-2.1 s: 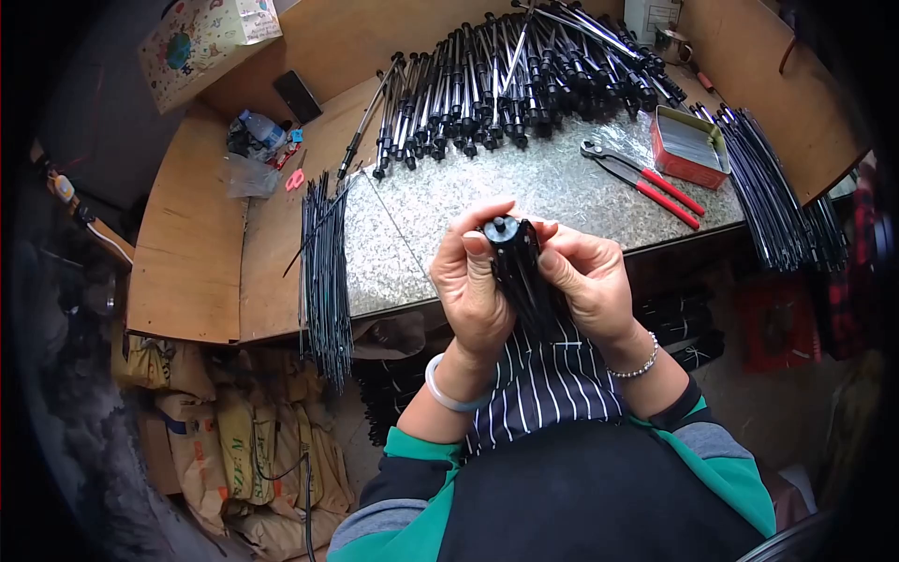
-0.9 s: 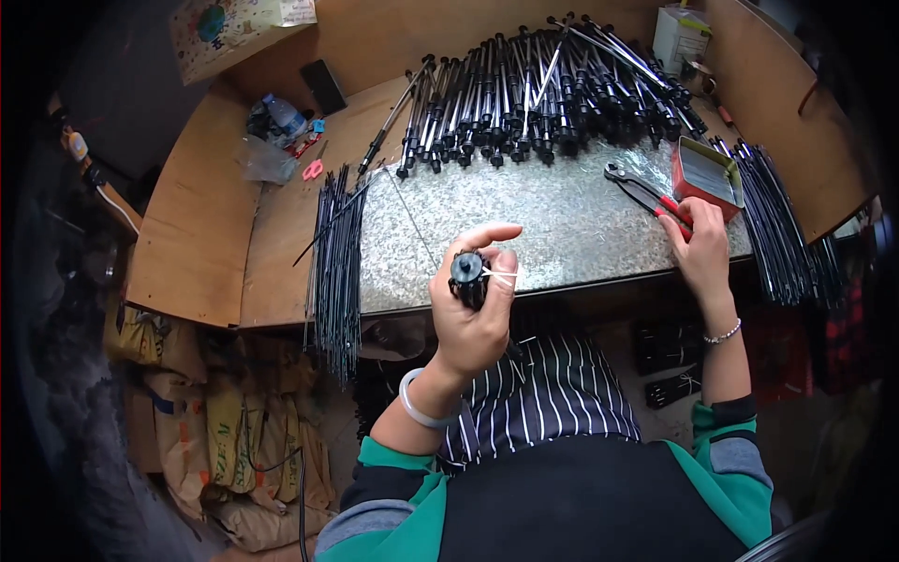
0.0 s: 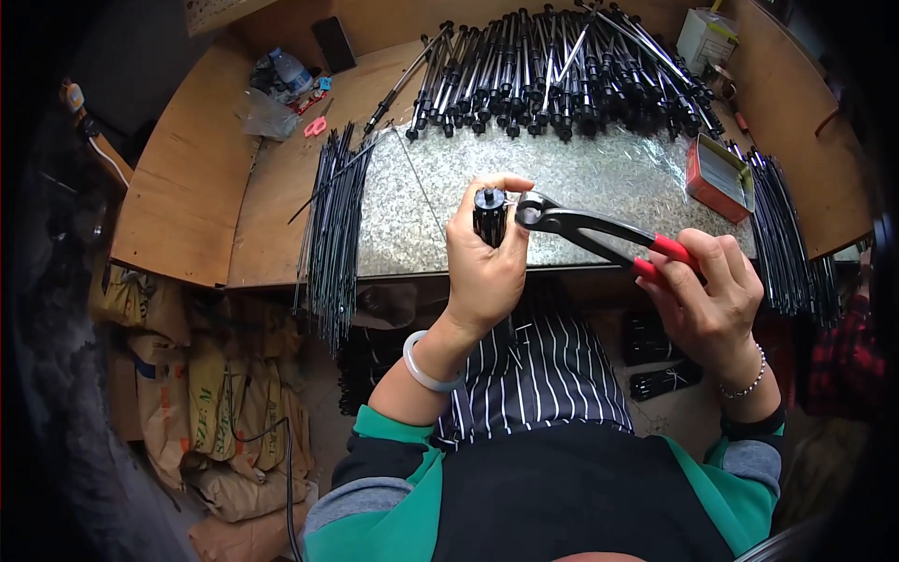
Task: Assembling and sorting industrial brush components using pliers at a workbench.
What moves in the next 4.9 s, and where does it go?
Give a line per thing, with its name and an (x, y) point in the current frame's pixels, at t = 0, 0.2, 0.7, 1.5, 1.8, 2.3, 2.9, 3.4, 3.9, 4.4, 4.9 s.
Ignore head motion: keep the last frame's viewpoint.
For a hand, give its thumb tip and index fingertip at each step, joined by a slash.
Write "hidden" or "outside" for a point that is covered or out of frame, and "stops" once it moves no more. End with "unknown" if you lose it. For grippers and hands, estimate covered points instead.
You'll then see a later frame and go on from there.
black folded umbrella frame with shaft: (490, 216) (493, 236) (499, 255) (515, 246) (509, 232) (632, 210) (573, 114) (614, 122) (611, 108) stops
red-handled pliers: (611, 239) (602, 272) (595, 318) (605, 272) (621, 247) (708, 208) stops
left hand: (523, 210)/(527, 193) (533, 232)/(541, 213) (545, 245)/(558, 230) (547, 250)/(565, 222) (537, 227)/(549, 186) (499, 174)/(561, 173) (613, 143)/(571, 63) (635, 113)/(608, 38) (628, 103)/(623, 42) (634, 108)/(624, 36) (606, 107)/(598, 53)
right hand: (650, 273)/(674, 263) (647, 356)/(660, 329) (627, 405)/(604, 359) (634, 316)/(636, 289) (654, 286)/(664, 265) (614, 231)/(620, 169) (605, 172)/(641, 109) (622, 161)/(614, 118) (623, 140)/(623, 90) (605, 150)/(621, 119) (607, 157)/(632, 140)

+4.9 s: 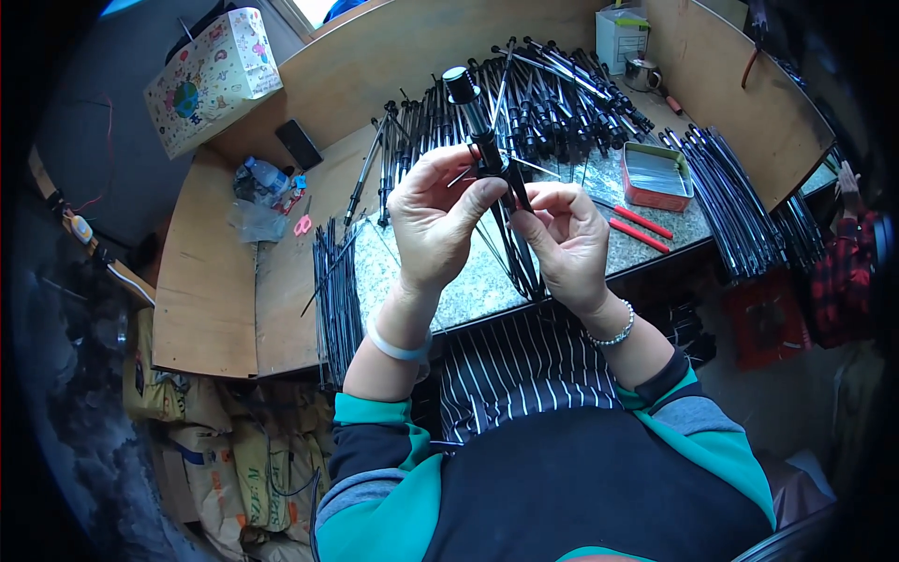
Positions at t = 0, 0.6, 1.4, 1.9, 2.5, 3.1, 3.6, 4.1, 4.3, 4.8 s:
black folded umbrella frame with shaft: (503, 190) (506, 208) (490, 190) (500, 168) (504, 185) (496, 184) (491, 175) (484, 177) (480, 175) (476, 179)
left hand: (494, 194)/(478, 152) (497, 212)/(483, 175) (502, 198)/(465, 171) (517, 183)/(484, 145) (509, 209)/(486, 120) (512, 186)/(504, 137) (503, 175)/(488, 110) (513, 173)/(491, 119) (511, 176)/(494, 127) (503, 171)/(465, 113)
right hand: (514, 223)/(531, 202) (528, 240)/(529, 214) (516, 234)/(502, 201) (516, 222)/(519, 179) (513, 217)/(497, 191) (512, 231)/(510, 213) (508, 222)/(511, 203) (501, 223)/(504, 203) (505, 224)/(508, 205) (504, 230)/(511, 211)

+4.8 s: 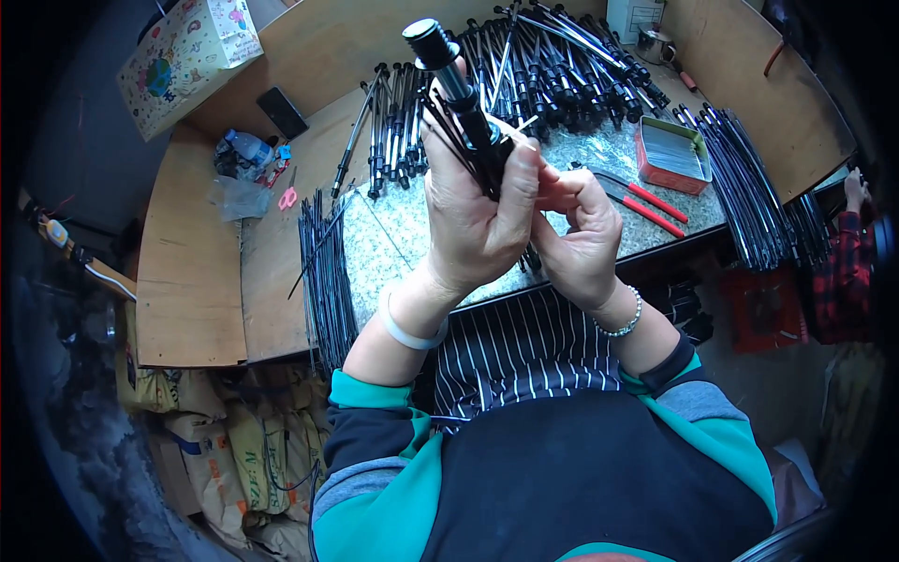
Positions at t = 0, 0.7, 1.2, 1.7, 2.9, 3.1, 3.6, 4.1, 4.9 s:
black folded umbrella frame with shaft: (486, 152) (449, 211) (512, 292) (466, 259) (466, 245) (463, 247) (471, 249) (474, 254) (488, 247)
red-handled pliers: (629, 195) (629, 195) (629, 195) (621, 187) (554, 282) (552, 290) (567, 319) (563, 293) (570, 278)
left hand: (523, 145)/(478, 71) (514, 215)/(466, 141) (543, 292)/(548, 254) (508, 258)/(516, 229) (498, 254)/(506, 230) (504, 256)/(512, 231) (514, 267)/(521, 237) (514, 272)/(523, 245) (515, 270)/(530, 241)
right hand: (515, 211)/(524, 189) (524, 303)/(518, 275) (531, 306)/(540, 281) (637, 207)/(644, 194) (598, 320)/(602, 311) (599, 321)/(600, 318) (607, 359)/(594, 343) (598, 356)/(576, 315) (592, 307)/(594, 299)

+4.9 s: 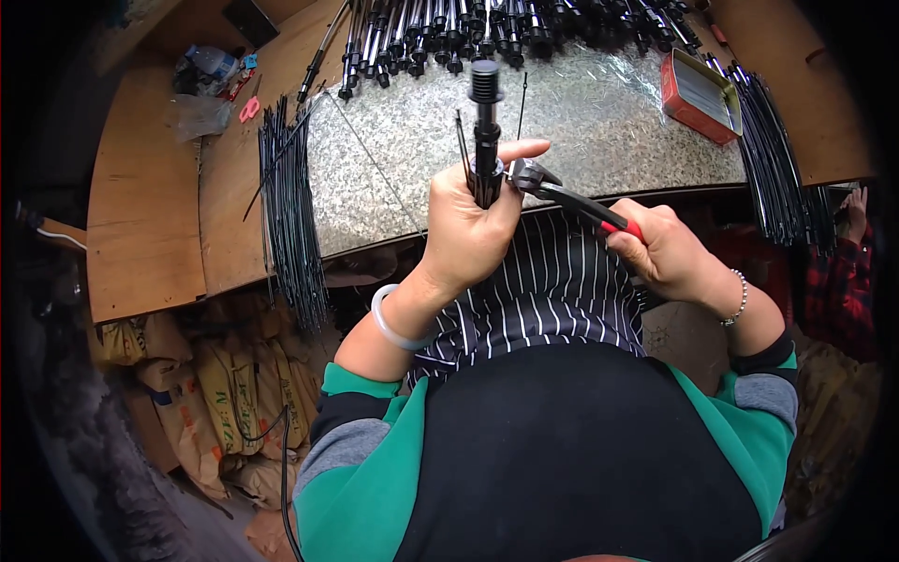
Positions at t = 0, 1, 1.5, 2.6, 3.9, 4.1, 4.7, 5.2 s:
black folded umbrella frame with shaft: (485, 155) (708, 179) (754, 99) hidden hidden hidden hidden hidden
red-handled pliers: (583, 205) (659, 147) stops
thin black hinged rib: (312, 110) (312, 110) (312, 110) (399, 109) (663, 45) (669, 53) (480, 155) (600, 50)
bunch of thin black hinged ribs: hidden hidden hidden (283, 205) (99, 183) (151, 164) (305, 228) (435, 196)
left hand: (516, 187)/(539, 153) (479, 141)/(422, 54) (399, 142)/(383, 138) (271, 167)/(272, 172) (193, 127)/(178, 134) (284, 123)/(271, 119) (436, 148)/(450, 125) (466, 182)/(468, 163)
right hand: (605, 245)/(606, 235) (654, 203)/(646, 190) (773, 120)/(750, 101) (565, 158)/(559, 150) (641, 99)/(616, 95) (643, 106)/(616, 101) (568, 186)/(527, 176) (614, 133)/(576, 135)

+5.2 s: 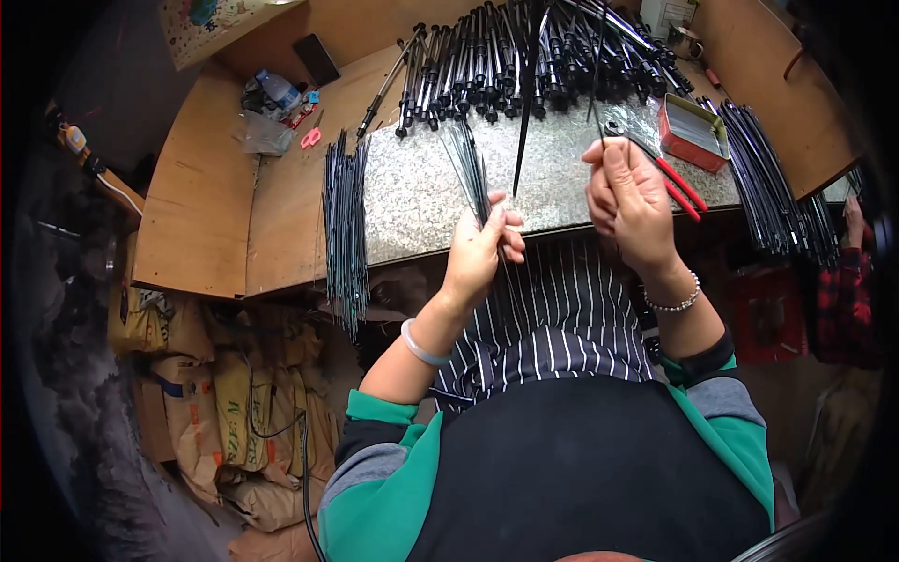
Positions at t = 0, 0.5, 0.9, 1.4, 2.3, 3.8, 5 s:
thin black hinged rib: (596, 91) (608, 118) hidden hidden hidden hidden hidden
bunch of thin black hinged ribs: (478, 190) (456, 231) (456, 231) (456, 231) (445, 224) (514, 98) (524, 103)
left hand: (499, 206)/(501, 193) (450, 132)/(435, 123) (521, 88)/(527, 108) (418, 222)/(425, 241) (460, 287)/(476, 307) (458, 16)/(460, 16) (362, 110)/(361, 99)
right hand: (608, 151)/(581, 156) (601, 192)/(580, 186) (607, 188)/(592, 197) (629, 173)/(604, 165) (638, 160)/(609, 146) (568, 191)/(555, 181) (591, 203)/(580, 210)

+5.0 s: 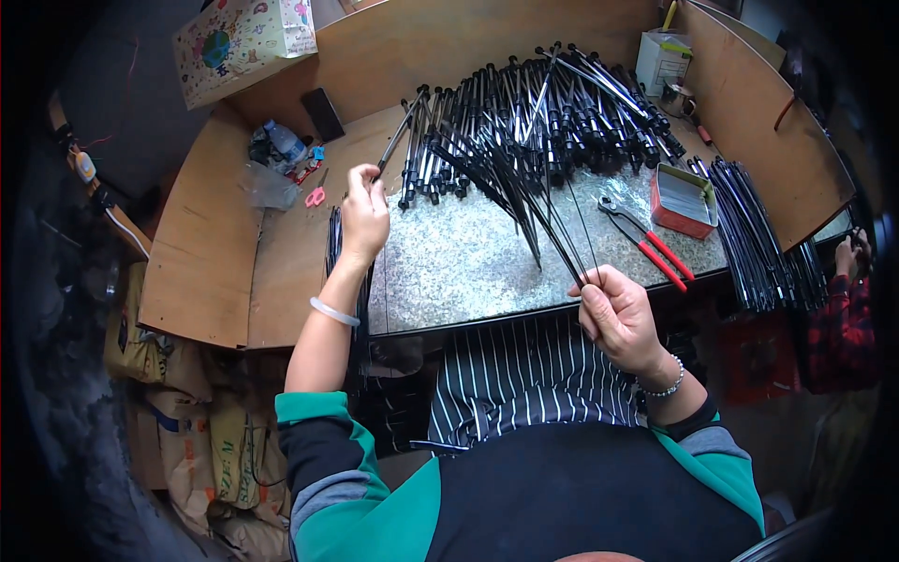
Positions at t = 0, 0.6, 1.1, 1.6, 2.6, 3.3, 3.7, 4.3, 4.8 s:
bunch of thin black hinged ribs: (527, 204) (558, 201) (559, 201) (567, 210) (587, 198) (595, 185) (631, 173) (619, 171) (639, 163)
thin black hinged rib: hidden hidden hidden hidden (551, 204) (526, 190) (393, 182) hidden hidden
thin black hinged rib: hidden hidden hidden hidden hidden hidden hidden (567, 212) (511, 201)
left hand: (373, 181)/(373, 170) (530, 164)/(504, 108) (530, 173)/(521, 126) (537, 180)/(522, 130) (537, 187)/(531, 143) (471, 136)/(455, 99) (333, 97)/(307, 74) (550, 170)/(521, 124) (496, 154)/(471, 111)
right hand: (583, 290)/(572, 296) (606, 283)/(593, 275) (601, 293)/(591, 282) (603, 290)/(591, 285) (597, 291)/(589, 291) (621, 283)/(611, 287) (660, 262)/(646, 271) (636, 264)/(622, 270) (653, 240)/(644, 241)

